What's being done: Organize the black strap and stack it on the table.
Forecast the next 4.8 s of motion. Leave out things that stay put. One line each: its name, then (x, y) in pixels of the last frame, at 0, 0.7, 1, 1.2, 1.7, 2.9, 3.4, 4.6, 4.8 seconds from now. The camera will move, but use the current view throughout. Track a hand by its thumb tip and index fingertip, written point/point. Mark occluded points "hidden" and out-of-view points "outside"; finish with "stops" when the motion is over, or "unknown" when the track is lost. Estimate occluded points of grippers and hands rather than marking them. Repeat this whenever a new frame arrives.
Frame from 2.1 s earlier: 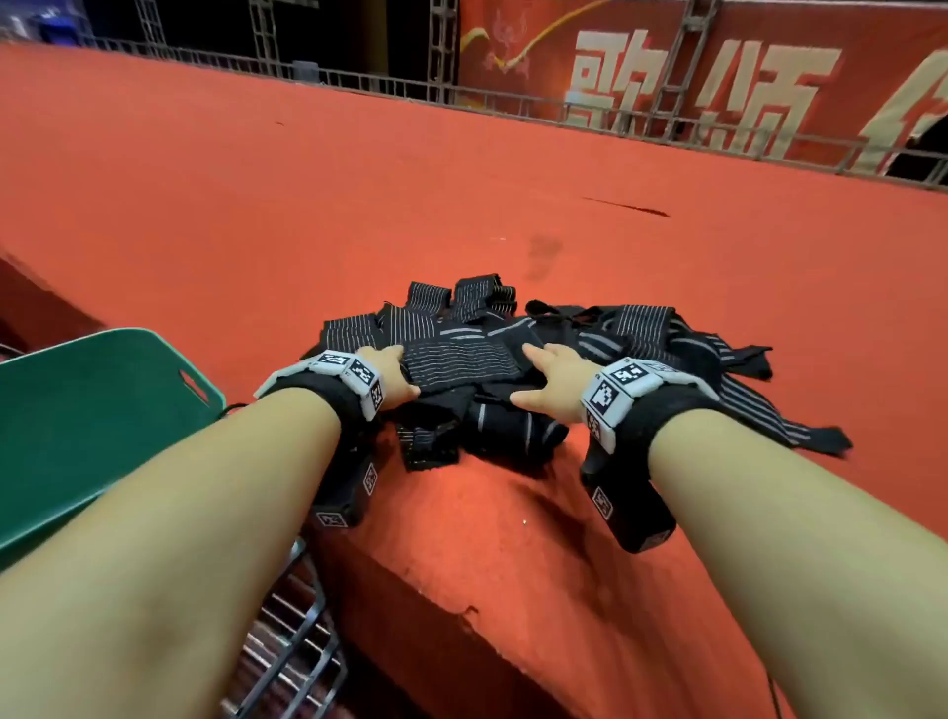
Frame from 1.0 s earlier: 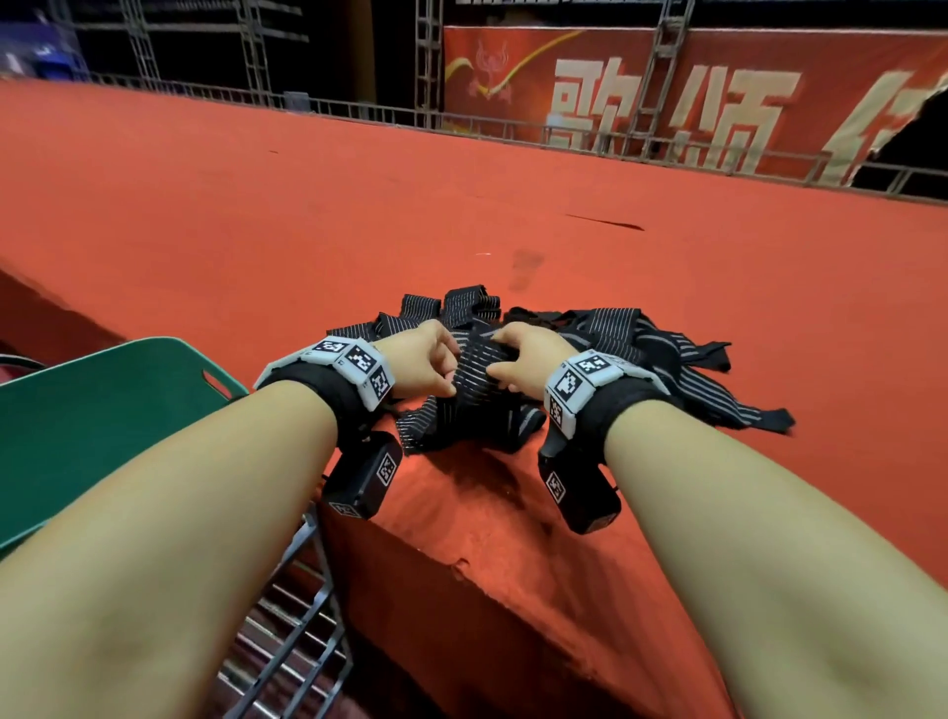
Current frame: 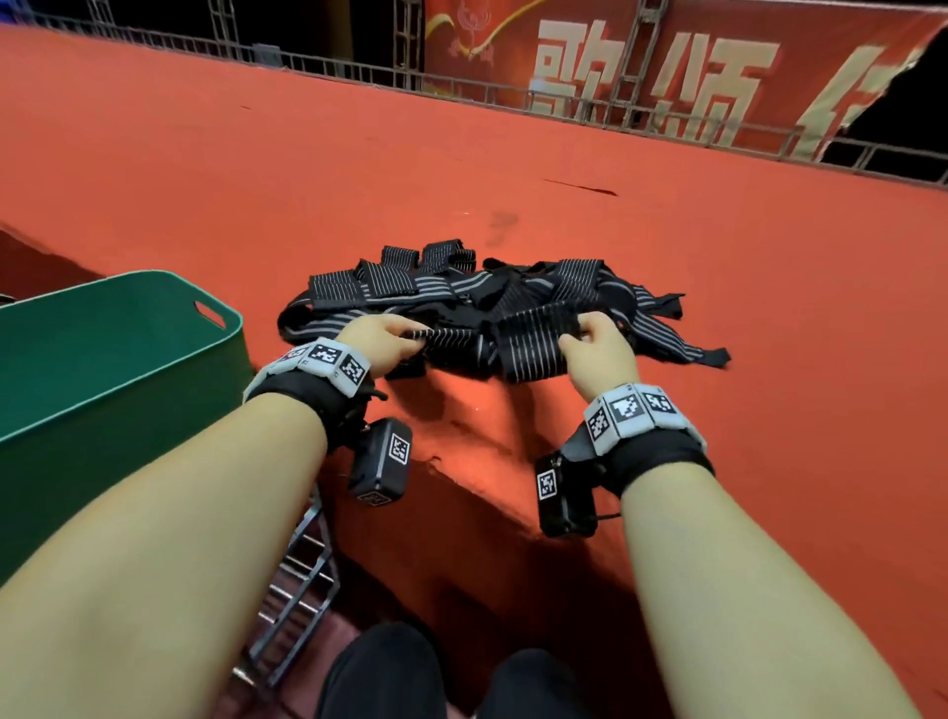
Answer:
black strap with thin white stripes: (511, 345) (507, 419) (472, 417) (466, 418) (460, 417) (544, 441) (529, 441) (465, 372) (477, 369)
left hand: (423, 337)/(437, 324) (420, 403)/(424, 410) (426, 435)/(409, 405) (417, 428)/(422, 419) (423, 420)/(440, 410) (473, 423)/(463, 411) (472, 417)/(463, 389) (479, 342)/(430, 269) (454, 321)/(465, 289)
right hand: (568, 336)/(561, 326) (551, 404)/(538, 399) (502, 400)/(492, 401) (487, 398)/(478, 401) (476, 399)/(474, 388) (583, 414)/(579, 405) (566, 401)/(558, 402) (551, 350)/(538, 349) (557, 355)/(540, 346)

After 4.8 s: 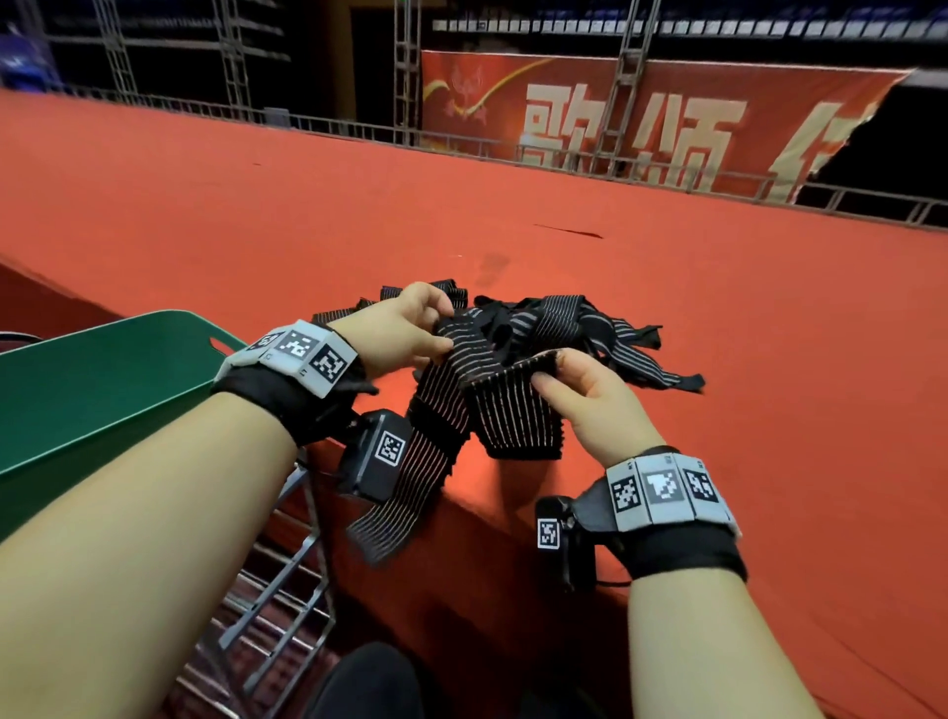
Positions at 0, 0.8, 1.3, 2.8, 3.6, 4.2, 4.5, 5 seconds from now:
black strap with thin white stripes: (459, 388) (498, 413) (495, 412) (428, 372) (396, 340) (386, 361) (426, 375) (464, 378)
left hand: (440, 348)/(448, 319) (480, 384)/(505, 349) (466, 342)/(490, 338) (420, 291)/(440, 271) (389, 256)/(362, 235) (383, 298)/(381, 281) (413, 307)/(428, 279) (448, 302)/(466, 288)
right hand: (528, 374)/(511, 365) (523, 351)/(509, 343) (540, 344)/(529, 333) (483, 272)/(495, 281) (469, 152)/(484, 157) (481, 137)/(497, 136) (499, 141)/(512, 143) (535, 177)/(551, 144)

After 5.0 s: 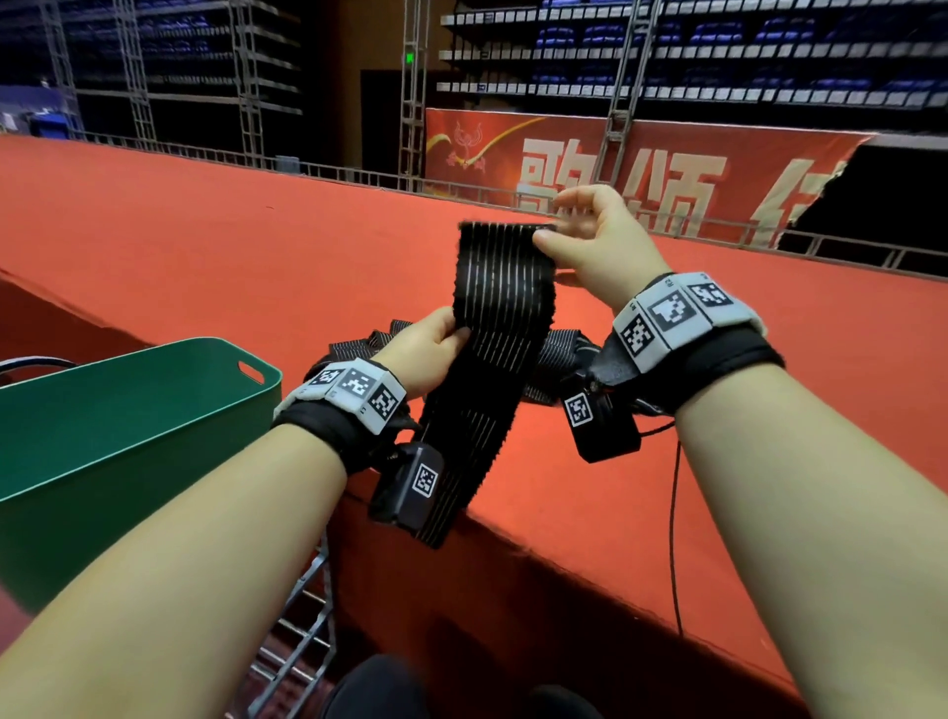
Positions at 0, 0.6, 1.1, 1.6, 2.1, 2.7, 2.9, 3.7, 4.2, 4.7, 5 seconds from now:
black strap with thin white stripes: (483, 385) (663, 482) (819, 575) (792, 584) (770, 568) (747, 580) (745, 583) (759, 625) stops
left hand: (466, 327)/(480, 317) (611, 448)/(611, 447) (748, 535)/(785, 543) (744, 548)/(757, 550) (732, 530)/(734, 534) (716, 524)/(710, 522) (707, 514)/(705, 516) (597, 427)/(591, 408) (444, 389)/(443, 385) (474, 370)/(473, 364) (471, 372)/(472, 368)
right hand: (539, 228)/(551, 203) (699, 282)/(694, 276) (865, 367)/(855, 358) (839, 415)/(832, 408) (820, 421)/(807, 410) (783, 469)/(775, 462) (771, 482)/(764, 478) (719, 391)/(709, 389) (571, 356)/(568, 355) (553, 354)/(572, 365) (556, 348)/(561, 353)

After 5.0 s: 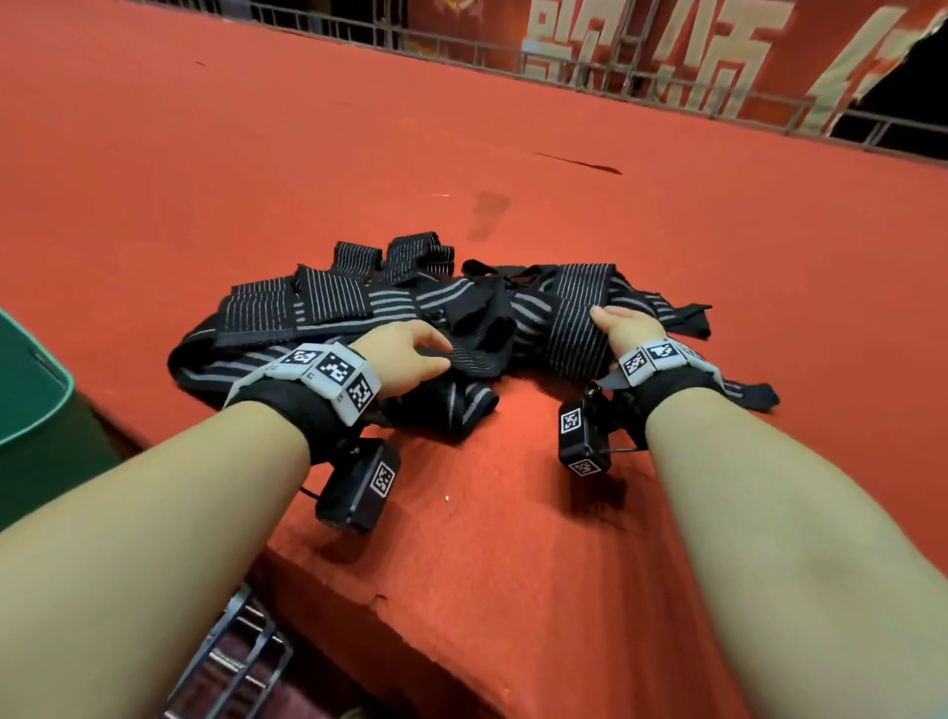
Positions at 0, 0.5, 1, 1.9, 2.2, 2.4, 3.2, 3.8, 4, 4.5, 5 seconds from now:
black strap with thin white stripes: (578, 319) (599, 345) (516, 580) (427, 660) (343, 591) (294, 547) (321, 475) (306, 484) (336, 488) (322, 558) (339, 599)
black strap with thin white stripes: (259, 305) (259, 305) (259, 305) (259, 305) (259, 305) (259, 305) (259, 305) (255, 297) (264, 238) (345, 235) (565, 193)
left hand: (446, 359)/(449, 347) (488, 391)/(471, 315) (440, 588)/(412, 443) (326, 587)/(345, 592) (182, 502)/(199, 496) (68, 465)/(69, 465) (173, 403)/(193, 396) (160, 413)/(190, 405) (159, 407)/(193, 398) (142, 407)/(180, 405) (164, 442)/(224, 418)
right hand: (586, 307)/(592, 311) (604, 258)/(592, 260) (565, 487)/(517, 439) (468, 585)/(455, 580) (390, 475)/(356, 493) (359, 405)/(333, 410) (271, 354)/(272, 333) (269, 307)/(264, 310) (308, 206)/(300, 204) outside outside

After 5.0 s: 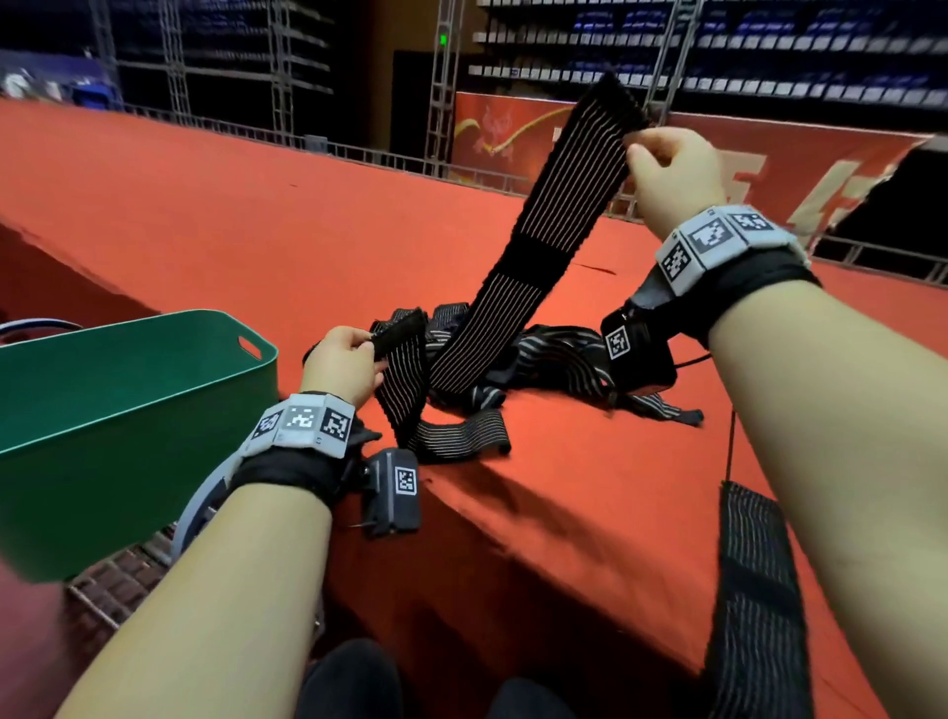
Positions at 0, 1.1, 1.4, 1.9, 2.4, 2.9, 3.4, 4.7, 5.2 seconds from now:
black strap with thin white stripes: (422, 422) (427, 446) (427, 446) (427, 446) (427, 446) (427, 446) hidden hidden hidden
black strap with thin white stripes: (530, 262) (469, 439) (472, 445) (467, 449) (472, 451) (461, 450) (453, 407) (590, 487) (722, 560)
left hand: (361, 346)/(384, 340) (425, 366)/(440, 361) (425, 369)/(443, 365) (425, 378)/(445, 374) (429, 380)/(450, 378) (429, 382)/(440, 373) (420, 358)/(431, 345) (555, 440)/(563, 453) (677, 514)/(693, 526)
right hand: (638, 143)/(621, 135) (483, 380)/(486, 370) (494, 381)/(500, 372) (493, 387)/(495, 380) (494, 389)/(501, 384) (484, 386)/(486, 354) (481, 322)/(475, 314) (640, 301)/(645, 286) (771, 411)/(775, 400)

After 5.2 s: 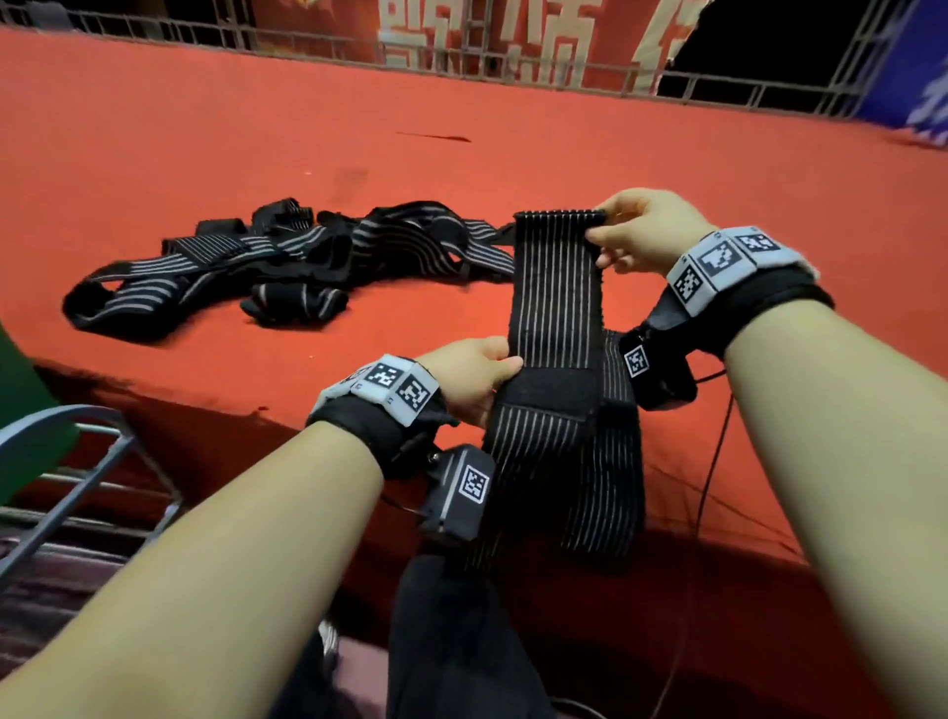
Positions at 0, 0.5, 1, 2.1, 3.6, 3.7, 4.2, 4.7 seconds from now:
black strap with thin white stripes: (551, 391) (554, 391) (556, 394) (563, 392) (516, 470) (516, 470) hidden hidden
left hand: (515, 362)/(531, 369) (531, 366)/(524, 371) (535, 378)/(518, 380) (536, 413)/(514, 399) (311, 343)/(287, 307) (283, 342)/(261, 308) (190, 297)/(164, 275) (192, 293)/(175, 277)
right hand: (587, 236)/(589, 224) (598, 285)/(597, 274) (596, 318)/(596, 312) (591, 323)/(587, 317) (385, 272)/(396, 262) (364, 275)/(374, 265) (241, 244)/(242, 241) (224, 250)/(233, 255)

